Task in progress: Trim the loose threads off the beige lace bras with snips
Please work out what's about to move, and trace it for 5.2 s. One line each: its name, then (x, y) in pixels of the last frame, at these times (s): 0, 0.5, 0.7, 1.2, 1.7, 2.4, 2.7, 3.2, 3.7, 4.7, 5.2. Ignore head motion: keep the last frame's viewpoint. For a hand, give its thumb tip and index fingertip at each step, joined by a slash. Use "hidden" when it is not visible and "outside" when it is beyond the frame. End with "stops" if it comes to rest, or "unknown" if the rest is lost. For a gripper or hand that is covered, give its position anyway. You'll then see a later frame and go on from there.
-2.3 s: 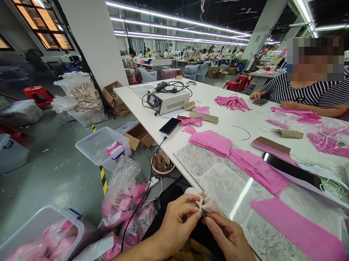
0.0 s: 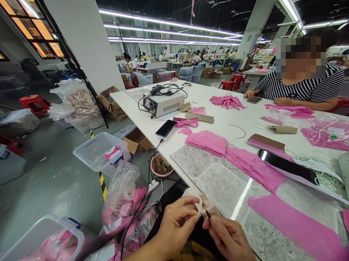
beige lace bra: (205, 204) (205, 226) (205, 229) (214, 245) (220, 232) (224, 221) (224, 219) (224, 226) (222, 237) (215, 219) (215, 218)
thread snips: (209, 216) (214, 220) (214, 224) (219, 222) (248, 208) (220, 228) (221, 226) (240, 218) (233, 211) (226, 237) (225, 233)
left hand: (197, 216)/(203, 223) (198, 220)/(202, 227) (200, 222)/(200, 230) (206, 234)/(197, 244) (206, 210)/(203, 220) (211, 217)/(212, 225) (212, 217)/(215, 223) (210, 212)/(211, 218) (210, 214)/(205, 227) (210, 212)/(208, 220) (211, 213)/(208, 219)
right hand: (210, 217)/(204, 233) (202, 217)/(205, 223) (202, 221)/(206, 234) (210, 235)/(217, 243) (244, 200)/(229, 200) (223, 224)/(213, 241) (223, 223)/(218, 244) (238, 219)/(224, 214) (221, 213)/(221, 221) (225, 220)/(214, 247) (225, 216)/(216, 246)

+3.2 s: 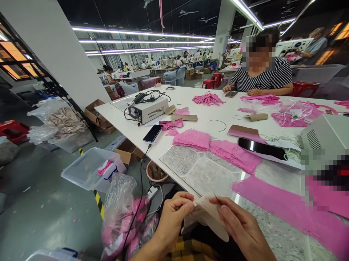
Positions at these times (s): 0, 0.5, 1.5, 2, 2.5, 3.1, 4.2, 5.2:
beige lace bra: (207, 215) (205, 225) (200, 210) (199, 209) (199, 211) (200, 213) (211, 221) (208, 210)
thread snips: (219, 203) (213, 199) (211, 224) (210, 221) (212, 215) (211, 211) (231, 202) (209, 217)
left hand: (195, 204)/(197, 210) (192, 206)/(192, 220) (194, 204)/(195, 213) (195, 205)/(195, 212) (196, 206)/(194, 216) (196, 209)/(196, 219) (197, 204)/(201, 217) (203, 214)/(208, 221)
right hand: (217, 205)/(207, 204) (203, 203)/(206, 211) (209, 209)/(203, 237) (208, 206)/(205, 236) (209, 204)/(210, 233) (203, 213)/(204, 214) (227, 194)/(214, 197) (212, 216)/(210, 237)

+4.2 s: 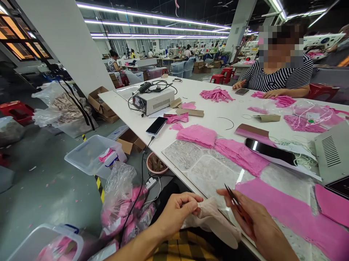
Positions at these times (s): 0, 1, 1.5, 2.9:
beige lace bra: (213, 219) (210, 208) (208, 211) (218, 222)
thread snips: (236, 202) (211, 214) (214, 212) (253, 242)
left hand: (200, 201)/(202, 213) (204, 211)/(209, 219) (203, 209)/(208, 214) (207, 225)/(198, 232)
right hand: (232, 195)/(217, 195) (215, 215)/(210, 234) (219, 211)/(215, 230) (238, 228)/(233, 217)

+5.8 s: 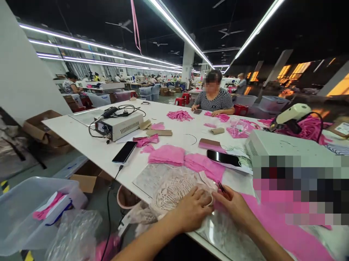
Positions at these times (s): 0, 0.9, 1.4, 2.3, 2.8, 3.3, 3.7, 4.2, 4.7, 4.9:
beige lace bra: (176, 191) (189, 200) (184, 198) (184, 201) (184, 204) (186, 206) (185, 207) (183, 211) (184, 209) (186, 209)
thread snips: (222, 190) (212, 207) (211, 198) (204, 185) stops
left hand: (208, 213)/(215, 210) (188, 213)/(193, 203) (186, 218)/(195, 216) (184, 224)/(192, 219) (185, 226)/(192, 220) (196, 237)/(194, 215) (187, 228)/(191, 216) (185, 239)/(189, 235) (184, 239)/(189, 234) (184, 236)/(190, 229)
right hand: (216, 191)/(217, 191) (208, 209)/(203, 204) (206, 200)/(201, 191) (200, 186)/(203, 193) (197, 192)/(206, 197) (197, 192)/(204, 198) (197, 194)/(204, 199) (197, 196)/(204, 201) (196, 192)/(204, 199) (195, 191)/(203, 199)

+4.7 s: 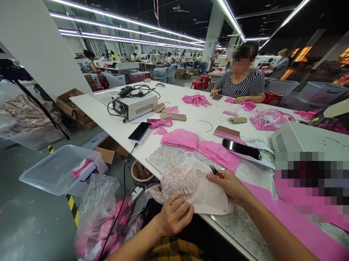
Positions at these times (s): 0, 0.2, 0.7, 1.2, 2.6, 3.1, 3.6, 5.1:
beige lace bra: (192, 188) (193, 189) (192, 188) (194, 198) (166, 212) (165, 214) (169, 216) (170, 215)
thread snips: (215, 172) (216, 171) (218, 175) (213, 165) hidden hidden (183, 230) (180, 228)
left hand: (189, 212)/(194, 210) (189, 210)/(195, 205) (187, 207)/(194, 197) (170, 205)/(179, 200) (165, 209)/(164, 215) (166, 224)/(174, 217) (170, 223)/(178, 219) (174, 223)/(180, 218)
right hand: (205, 176)/(213, 183) (205, 175)/(212, 183) (208, 184)/(213, 186) (197, 173)/(192, 168) (176, 254)/(159, 241) unknown

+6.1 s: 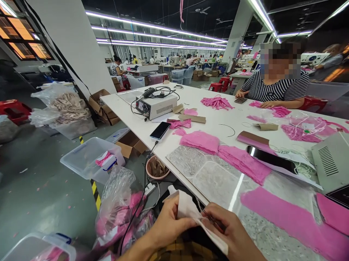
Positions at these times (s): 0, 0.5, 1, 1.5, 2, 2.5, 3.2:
beige lace bra: (194, 212) (191, 207) (192, 209) (195, 220) (198, 210) (198, 208) (199, 206)
thread snips: (214, 221) (208, 207) (206, 207) (206, 199) (213, 205) (204, 213) (204, 214)
left hand: (199, 221)/(194, 211) (187, 204)/(189, 214) (195, 216)/(189, 224) (194, 214)/(190, 222) (195, 204)/(191, 213) (198, 207)/(195, 217) (198, 212)/(197, 221)
right hand: (202, 218)/(205, 225) (198, 208)/(201, 216) (195, 211)/(202, 220) (196, 207)/(201, 211) (216, 199)/(206, 217) (206, 209)/(202, 234) (205, 211)/(202, 234)

